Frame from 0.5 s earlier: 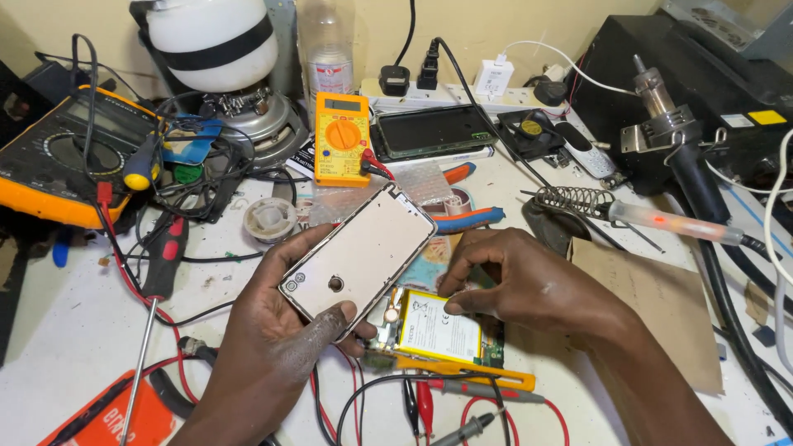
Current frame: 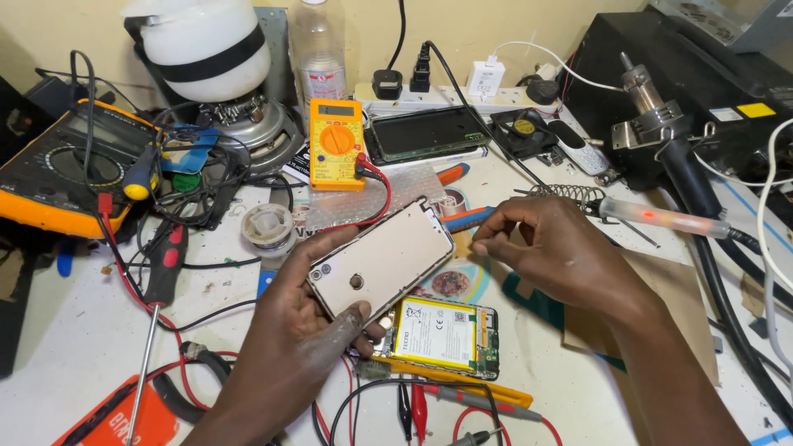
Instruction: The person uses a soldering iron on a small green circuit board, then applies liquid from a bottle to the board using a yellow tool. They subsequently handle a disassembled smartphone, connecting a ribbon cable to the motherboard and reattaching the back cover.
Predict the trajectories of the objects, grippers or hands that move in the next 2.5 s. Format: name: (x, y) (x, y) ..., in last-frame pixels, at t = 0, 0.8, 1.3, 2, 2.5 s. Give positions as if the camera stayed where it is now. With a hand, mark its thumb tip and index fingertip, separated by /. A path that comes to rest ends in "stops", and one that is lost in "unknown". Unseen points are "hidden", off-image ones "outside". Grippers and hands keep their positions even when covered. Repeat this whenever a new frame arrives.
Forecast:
rose-gold phone back cover: (382, 263) (439, 228) (460, 241) (456, 235) (417, 208)
left hand: (373, 307)/(360, 233) (401, 259)/(430, 205) (391, 279)/(440, 239) (388, 273)/(431, 222) (403, 255)/(382, 188)
right hand: (474, 249)/(477, 255) (500, 249)/(496, 255) (516, 238)/(497, 231) (512, 232)/(492, 231) (442, 243)/(443, 235)

